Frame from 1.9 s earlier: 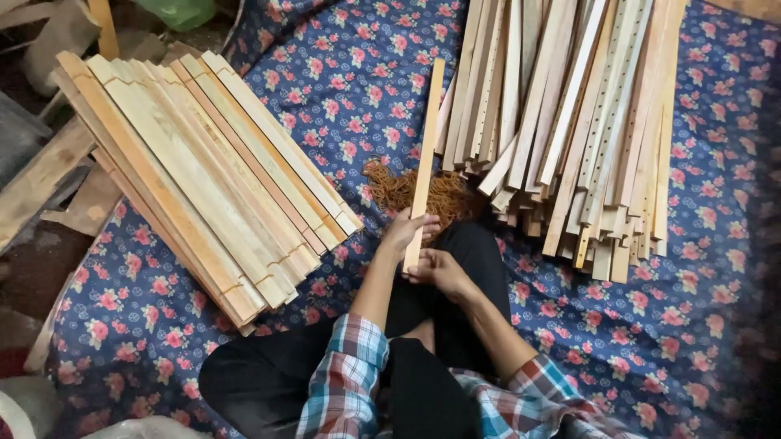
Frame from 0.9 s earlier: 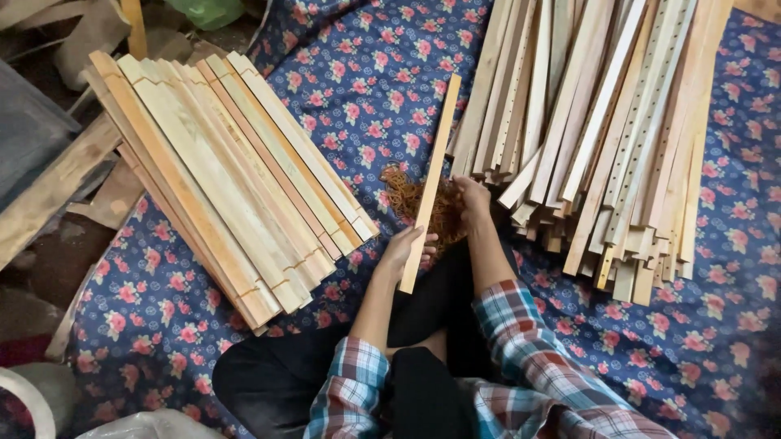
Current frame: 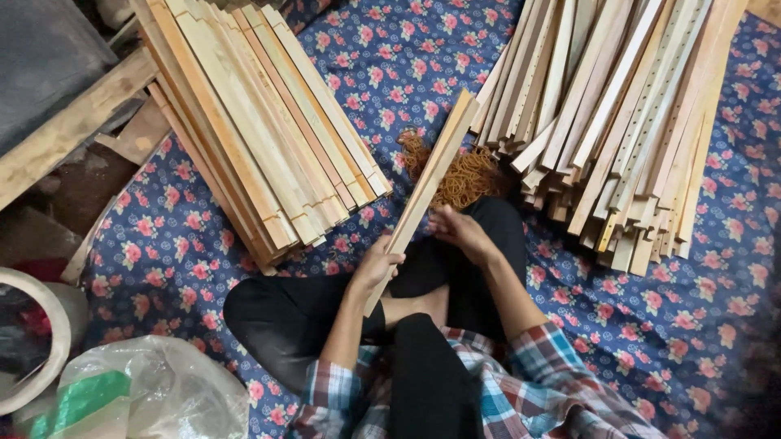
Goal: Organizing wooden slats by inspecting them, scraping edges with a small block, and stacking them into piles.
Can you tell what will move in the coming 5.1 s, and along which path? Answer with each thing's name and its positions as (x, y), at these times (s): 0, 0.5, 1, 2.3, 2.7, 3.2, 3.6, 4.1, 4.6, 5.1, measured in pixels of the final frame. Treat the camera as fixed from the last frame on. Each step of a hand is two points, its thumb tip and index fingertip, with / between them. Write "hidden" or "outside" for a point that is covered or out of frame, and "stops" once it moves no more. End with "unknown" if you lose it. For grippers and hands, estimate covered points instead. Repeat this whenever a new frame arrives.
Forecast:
bundle of pale wooden slats: (419, 202) (370, 267) (365, 284) (366, 282) (365, 289) (361, 302) (340, 324) (344, 318) (342, 313) (346, 327)
left hand: (403, 256)/(400, 241) (340, 321)/(327, 289) (401, 261)/(394, 241) (402, 261)/(397, 239) (422, 244)/(413, 229) (420, 252)/(419, 251) (393, 276)/(395, 274) (390, 264)/(390, 260) (388, 262)/(391, 262) (403, 281)/(403, 275)
right hand: (447, 206)/(438, 211) (424, 211)/(429, 199) (434, 221)/(426, 222) (435, 224)/(428, 229) (436, 231)/(432, 235) (434, 234)/(413, 239) (341, 254)/(342, 249) (398, 257)/(397, 257) (434, 244)/(440, 254) (444, 241)/(439, 221)

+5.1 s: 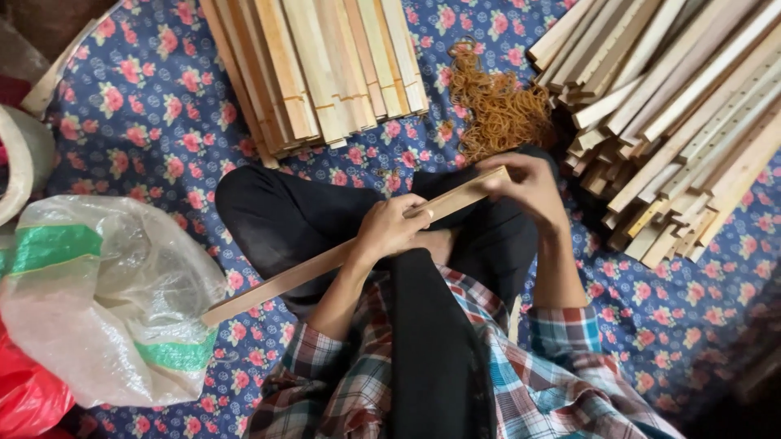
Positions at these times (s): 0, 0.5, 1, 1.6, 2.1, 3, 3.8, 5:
bundle of pale wooden slats: (356, 248) (353, 239) (404, 243) (310, 280) (367, 121) (454, 128) (460, 123) (416, 202)
tan rubber band: hidden (482, 200) (499, 191) (472, 235) (443, 231) (453, 223) hidden hidden
left hand: (433, 217)/(429, 210) (429, 201)/(420, 191) (457, 222)/(450, 201) (415, 258)/(415, 249) (424, 184)/(423, 183) (466, 191)/(459, 166) (468, 196)/(462, 167) (326, 299)/(335, 270)
right hand: (486, 187)/(485, 162) (517, 247)/(501, 268) (530, 187)/(535, 166) (486, 226)/(487, 189) (434, 242)/(427, 229) (456, 231)/(437, 240) (453, 218)/(437, 215) (543, 122)/(559, 93)

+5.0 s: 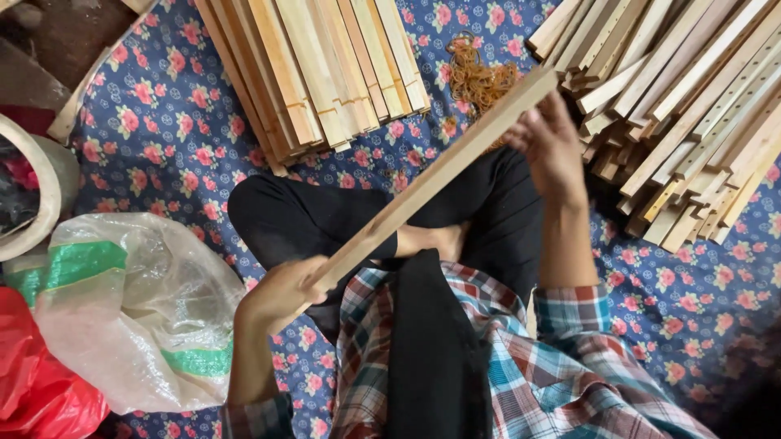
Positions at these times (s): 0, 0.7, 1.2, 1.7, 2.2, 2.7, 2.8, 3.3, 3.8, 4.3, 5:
bundle of pale wooden slats: (409, 201) (382, 233) (383, 234) (372, 271) (366, 265) (358, 251) (357, 251) (357, 246) (358, 254) (356, 267) (253, 243)
tan rubber band: hidden (274, 318) (273, 312) (247, 310) (247, 320) (254, 326) (255, 325) (261, 329) (250, 329) (264, 368) hidden
tan rubber band: hidden hidden hidden (453, 131) (446, 139) hidden hidden hidden hidden (460, 191) hidden
left hand: (326, 304)/(334, 274) (467, 169)/(451, 161) (464, 166)/(451, 178) (460, 237)/(446, 247) (444, 219)/(439, 225) (424, 185)/(427, 190) (427, 185)/(429, 188) (421, 186)/(422, 189) (428, 197)/(430, 201) (419, 184)/(422, 204) (420, 250)/(414, 254)
right hand: (532, 110)/(547, 78) (492, 147)/(519, 114) (490, 155)/(511, 124) (449, 131)/(451, 126) (449, 145)/(453, 144) (429, 200)/(438, 180) (428, 201)/(441, 183) (477, 171)/(486, 168) (443, 185)/(450, 152) (510, 201)/(507, 192) (454, 258)/(438, 226)

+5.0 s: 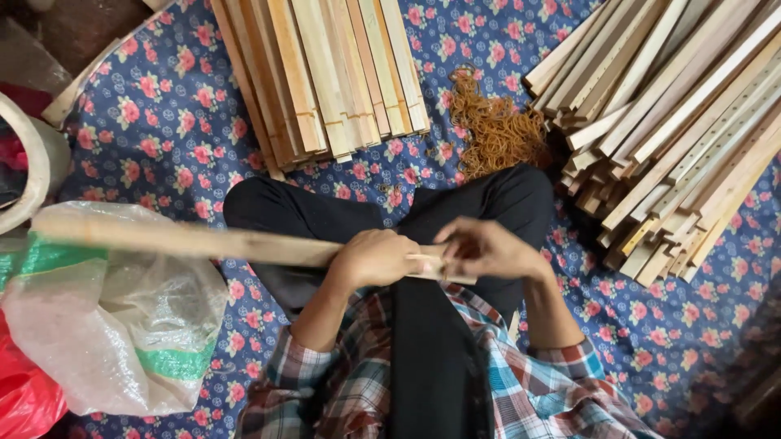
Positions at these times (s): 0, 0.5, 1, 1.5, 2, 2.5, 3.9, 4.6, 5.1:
bundle of pale wooden slats: (256, 246) (384, 107) (421, 120) (429, 121) (403, 55) outside (381, 10) stops
bundle of orange-tinted wooden slats: hidden hidden hidden hidden hidden hidden (542, 28) (548, 13) outside
left hand: (421, 262)/(414, 268) (432, 155)/(364, 110) (447, 200)/(426, 159) (445, 210)/(429, 169) (436, 163)/(410, 127) (421, 92)/(396, 81) (489, 68)/(489, 80) (506, 71)/(503, 70) (524, 47)/(516, 52)
right hand: (452, 273)/(439, 242) (424, 244)/(416, 243) (444, 215)/(424, 238) (432, 243)/(425, 225) (422, 166)/(421, 148) (397, 90)/(393, 74) (499, 89)/(496, 86) (507, 84)/(499, 84) (540, 50)/(523, 53)

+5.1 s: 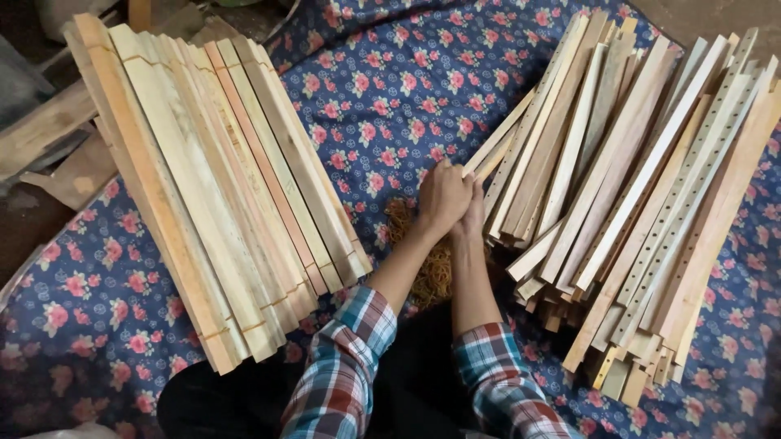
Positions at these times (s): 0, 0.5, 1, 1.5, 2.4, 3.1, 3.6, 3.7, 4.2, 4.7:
bundle of orange-tinted wooden slats: (503, 132) (491, 149) (481, 216) (482, 226) (456, 246) (353, 421) outside stops
left hand: (468, 179)/(462, 180) (455, 224)/(447, 219) (446, 274)/(435, 275) (444, 282)/(447, 279) (407, 310)/(407, 309) outside/(290, 424) outside/(336, 418) outside/(338, 414) (376, 424)/(366, 401) (371, 429)/(362, 404)
right hand: (487, 174)/(470, 178) (473, 206)/(460, 218) (447, 306)/(438, 315) (441, 319)/(434, 329) (464, 259)/(453, 258) (431, 330)/(430, 314) (446, 344)/(446, 324) (443, 346)/(443, 321) (449, 339)/(443, 329) (443, 338)/(441, 323)

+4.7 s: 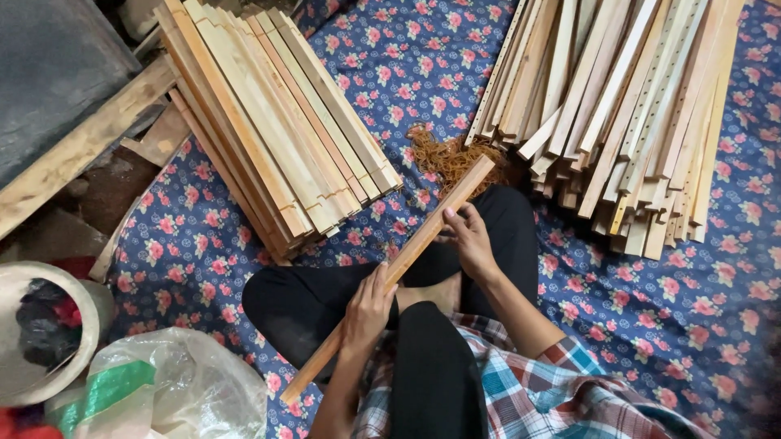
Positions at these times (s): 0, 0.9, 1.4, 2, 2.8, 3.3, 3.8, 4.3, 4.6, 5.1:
bundle of orange-tinted wooden slats: (389, 279) (383, 286) (346, 284) (367, 279) (372, 281) (360, 299) (369, 287) (359, 311) (273, 312) (346, 129)
tan rubber band: hidden hidden hidden hidden hidden hidden (429, 221) (443, 221) (439, 262) hidden
left hand: (397, 285)/(386, 263) (442, 229)/(436, 219) (385, 223)/(389, 224) (392, 211)/(396, 223) (402, 219)/(404, 230) (417, 253)/(416, 248) (392, 236)/(394, 236) (411, 265)/(402, 250) (389, 286)/(384, 283) (359, 162)/(282, 131)
right hand: (448, 211)/(447, 205) (447, 218)/(446, 216) (412, 199)/(414, 199) (403, 226)/(407, 218) (442, 211)/(442, 195) (452, 197)/(459, 177) (480, 247)/(487, 270) (470, 192)/(465, 177) (449, 266)/(439, 240) (428, 259)/(417, 258)

